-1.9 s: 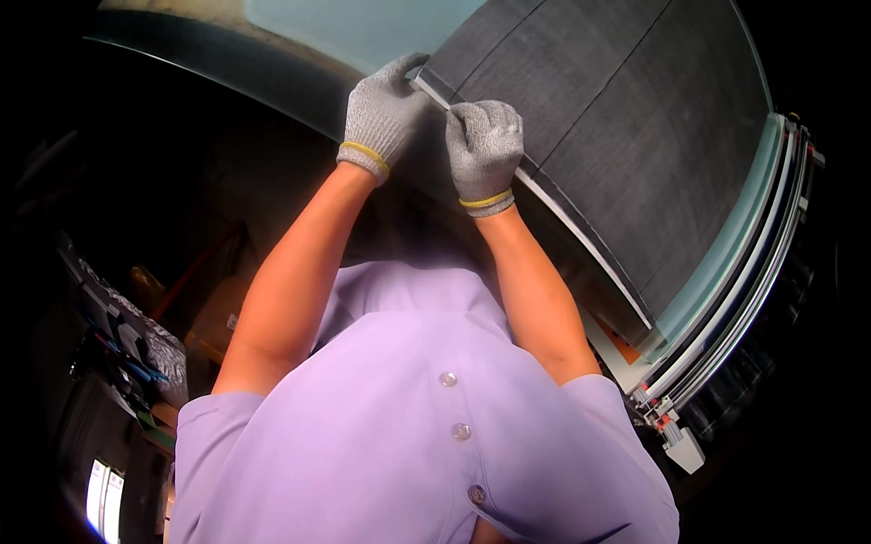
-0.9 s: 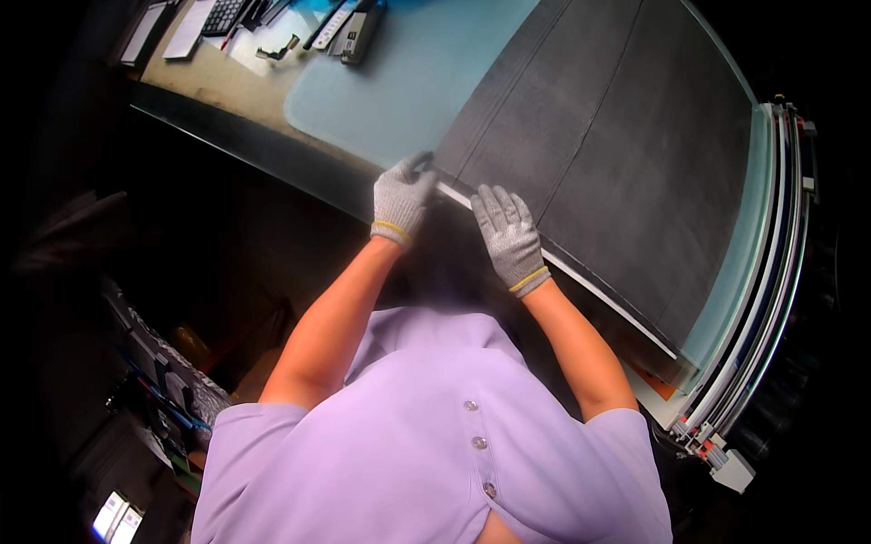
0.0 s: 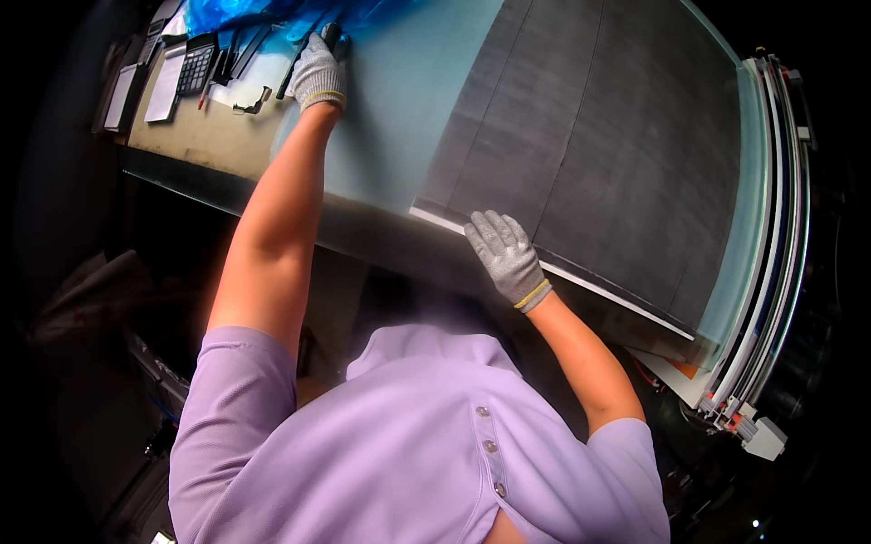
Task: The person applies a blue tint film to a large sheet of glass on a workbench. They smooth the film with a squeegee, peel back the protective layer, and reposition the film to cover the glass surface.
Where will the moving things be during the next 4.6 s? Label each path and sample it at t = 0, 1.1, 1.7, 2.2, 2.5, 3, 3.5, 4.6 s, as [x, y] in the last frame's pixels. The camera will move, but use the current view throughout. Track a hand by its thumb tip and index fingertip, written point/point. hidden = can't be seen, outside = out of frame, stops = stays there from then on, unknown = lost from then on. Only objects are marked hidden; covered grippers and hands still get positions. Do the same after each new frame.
large dark gray film sheet with white edge strips: [606, 143] [606, 143] [606, 143] [606, 143] [606, 143] [622, 157] [625, 169] [618, 174]
black and silver stapler: [331, 57] [414, 237] [378, 254] [526, 150] [507, 150] [553, 187] stops
left hand: [343, 52]/[316, 35] [429, 243]/[424, 192] [403, 251]/[365, 216] [551, 146]/[544, 108] [529, 142]/[522, 101] [678, 328]/[685, 318] stops
right hand: [486, 250]/[473, 227] [469, 249]/[455, 224] [469, 251]/[454, 224] [537, 259]/[539, 231] [659, 325]/[673, 309] [681, 335]/[693, 324] stops

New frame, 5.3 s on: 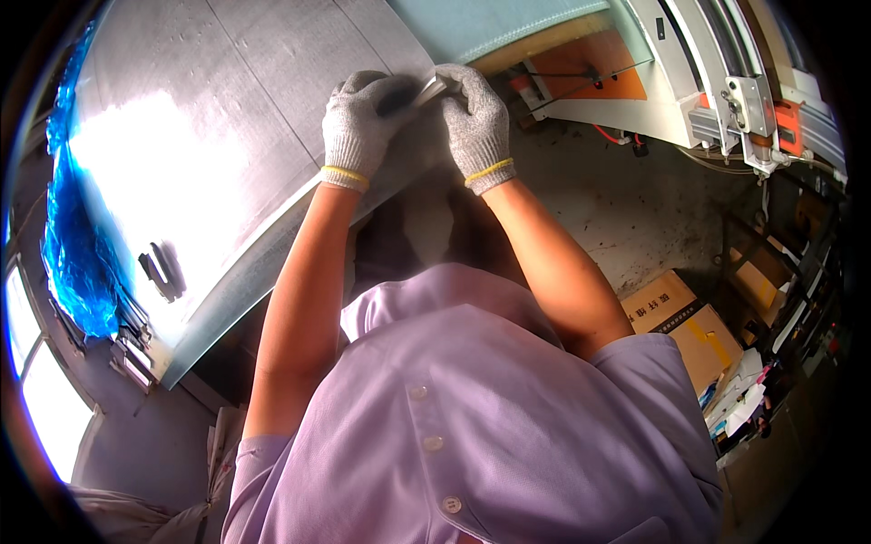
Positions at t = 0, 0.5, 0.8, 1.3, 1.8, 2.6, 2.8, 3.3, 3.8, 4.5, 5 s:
left hand: [414, 108]/[407, 84] [414, 108]/[406, 85] [403, 100]/[396, 82] [411, 99]/[421, 78] [426, 98]/[415, 85] [431, 94]/[419, 86] [428, 92]/[420, 86] [421, 95]/[416, 85] [427, 93]/[419, 85] [422, 95]/[420, 87] [419, 89]/[413, 88]
right hand: [447, 99]/[442, 69] [448, 100]/[442, 70] [452, 98]/[443, 70] [440, 96]/[439, 69] [443, 87]/[445, 72] [443, 85]/[441, 76] [441, 87]/[440, 78] [439, 92]/[437, 81] [440, 89]/[436, 82] [440, 86]/[440, 95] [430, 86]/[427, 100]

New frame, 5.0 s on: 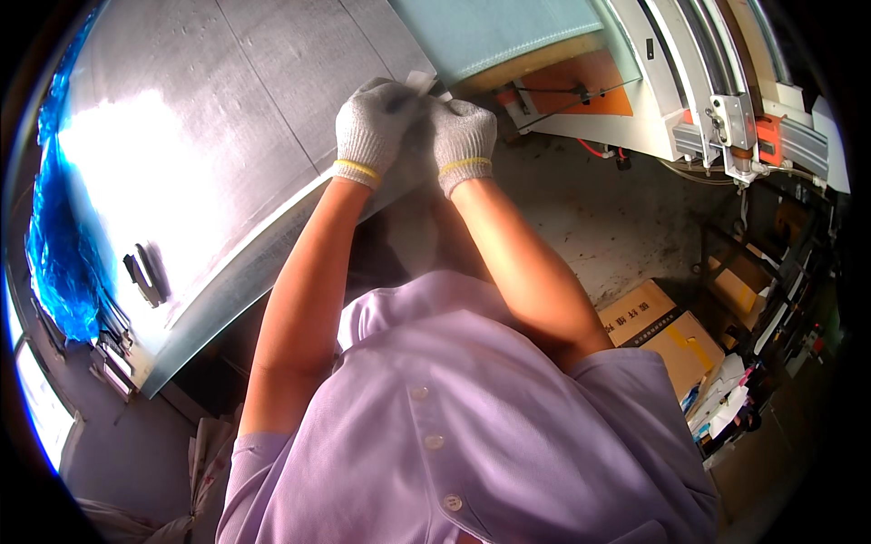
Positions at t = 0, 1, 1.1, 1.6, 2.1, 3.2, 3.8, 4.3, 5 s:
large dark gray film sheet with white edge strips: [222, 109] [222, 109] [222, 110] [223, 110] [223, 109] [226, 111] [228, 99] [215, 134] [221, 124]
black and silver stapler: [143, 273] [143, 273] [143, 273] [143, 273] [143, 273] [143, 273] [143, 273] [143, 273] [215, 259]
left hand: [419, 99]/[413, 98] [423, 104]/[417, 97] [423, 107]/[419, 98] [414, 114]/[417, 103] [411, 116]/[410, 107] [412, 124]/[418, 114] [257, 242]/[222, 221] [245, 272]/[215, 247] [214, 255]/[200, 248]
right hand: [431, 96]/[427, 110] [435, 103]/[432, 111] [435, 103]/[428, 110] [433, 99]/[428, 112] [431, 101]/[430, 116] [435, 108]/[433, 112] [441, 105]/[436, 111] [431, 114]/[436, 116] [415, 122]/[417, 126]

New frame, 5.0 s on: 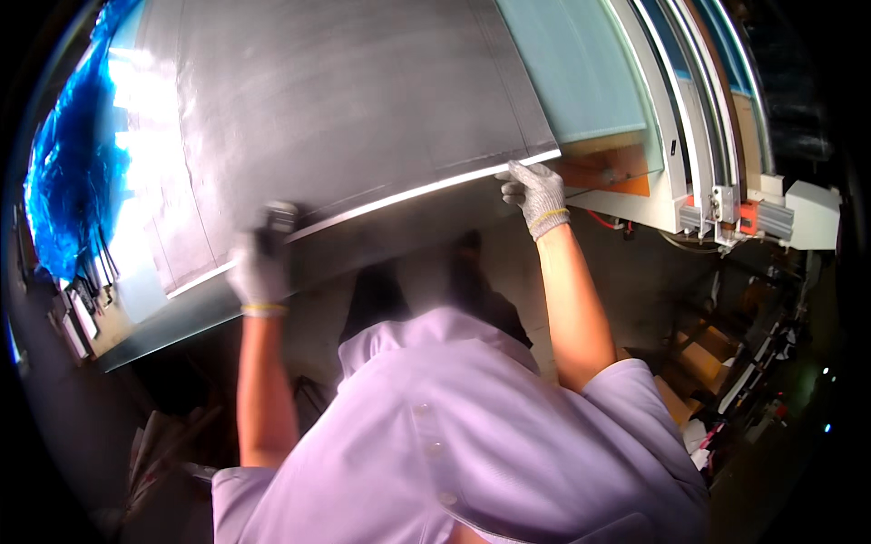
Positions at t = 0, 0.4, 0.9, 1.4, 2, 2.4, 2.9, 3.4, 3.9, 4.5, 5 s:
large dark gray film sheet with white edge strips: [327, 102] [315, 61] [314, 62] [305, 52] [219, 73] [218, 53] [302, 34] [271, 2] [321, 17] [318, 16] [361, 21]
black and silver stapler: [276, 234] [449, 193] [435, 198] [387, 266] [136, 316] stops
left hand: [279, 229]/[263, 217] [467, 190]/[444, 152] [441, 220]/[424, 154] [406, 256]/[369, 240] [144, 305]/[125, 317] [234, 281]/[254, 273] [226, 278]/[236, 277] [239, 172]/[247, 153] [222, 219]/[241, 197] [232, 202]/[238, 202] [244, 177]/[251, 179]
right hand: [513, 163]/[512, 167] [496, 157]/[492, 163] [488, 160]/[484, 169] [495, 156]/[493, 159] [516, 166]/[528, 142] [536, 148]/[537, 124] [569, 209]/[564, 195] [258, 226]/[266, 223] [421, 166]/[391, 175] [611, 138]/[608, 131] [426, 225]/[421, 231]

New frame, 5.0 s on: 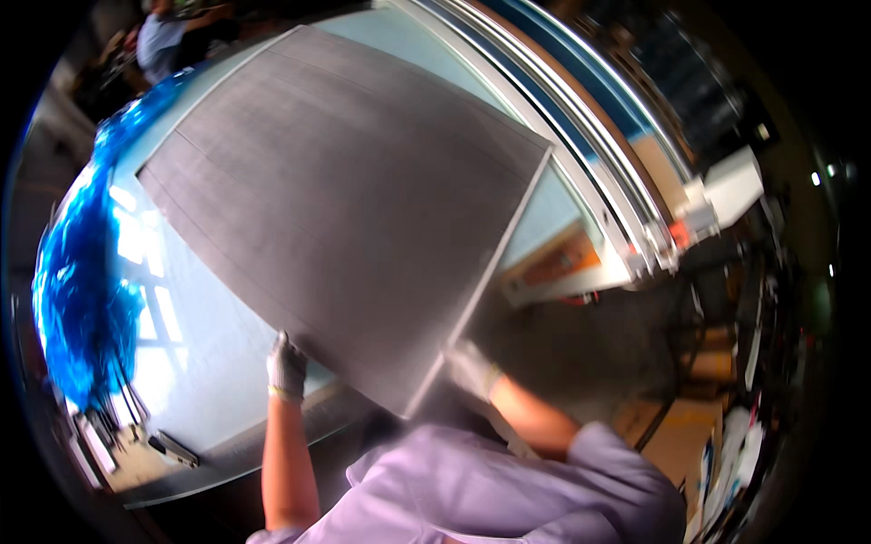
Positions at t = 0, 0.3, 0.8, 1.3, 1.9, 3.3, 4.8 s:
large dark gray film sheet with white edge strips: [347, 190] [351, 193] [347, 219] [345, 237] [347, 238] [261, 266] [282, 250]
left hand: [280, 332]/[286, 333] [304, 396]/[305, 400] [231, 393]/[235, 398] [229, 401]/[230, 402] [227, 401]/[232, 398] [292, 358]/[269, 342] [232, 390]/[225, 393]
right hand: [443, 348]/[439, 355] [389, 332]/[385, 334] [474, 287]/[474, 287] [491, 272]/[492, 273] [523, 250]/[524, 251] [308, 328]/[304, 325] [356, 340]/[354, 349]

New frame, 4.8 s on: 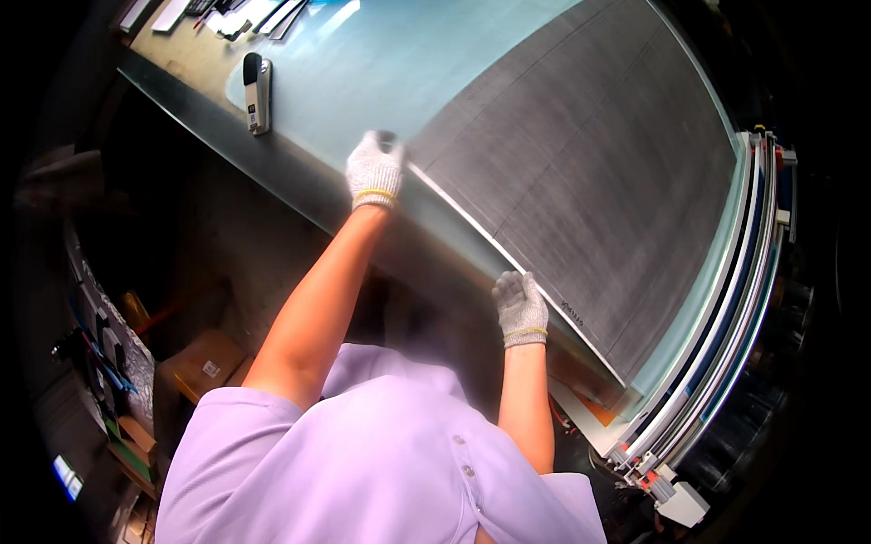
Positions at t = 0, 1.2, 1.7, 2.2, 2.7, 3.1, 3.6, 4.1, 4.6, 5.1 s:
large dark gray film sheet with white edge strips: [606, 177] [609, 166] [592, 150] [601, 154] [606, 154] [607, 160] [599, 171] [593, 205] stops
black and silver stapler: [257, 92] [257, 92] [257, 92] [257, 92] [257, 92] [257, 92] [257, 92] [282, 114] [415, 198] [419, 196]
left hand: [398, 144]/[384, 135] [342, 135]/[347, 127] [403, 153]/[402, 147] [367, 158]/[367, 144] [412, 123]/[418, 138] [414, 144]/[412, 150] [409, 146]/[403, 152] [282, 125]/[268, 106] [407, 206]/[419, 161] [417, 199]/[431, 159]
right hand: [529, 275]/[517, 274] [527, 210]/[562, 199] [533, 214]/[562, 203] [533, 212]/[561, 202] [535, 213]/[561, 203] [531, 214]/[555, 204] [465, 227]/[454, 194] [457, 229]/[452, 194] [447, 223]/[449, 191] [446, 223]/[449, 193]

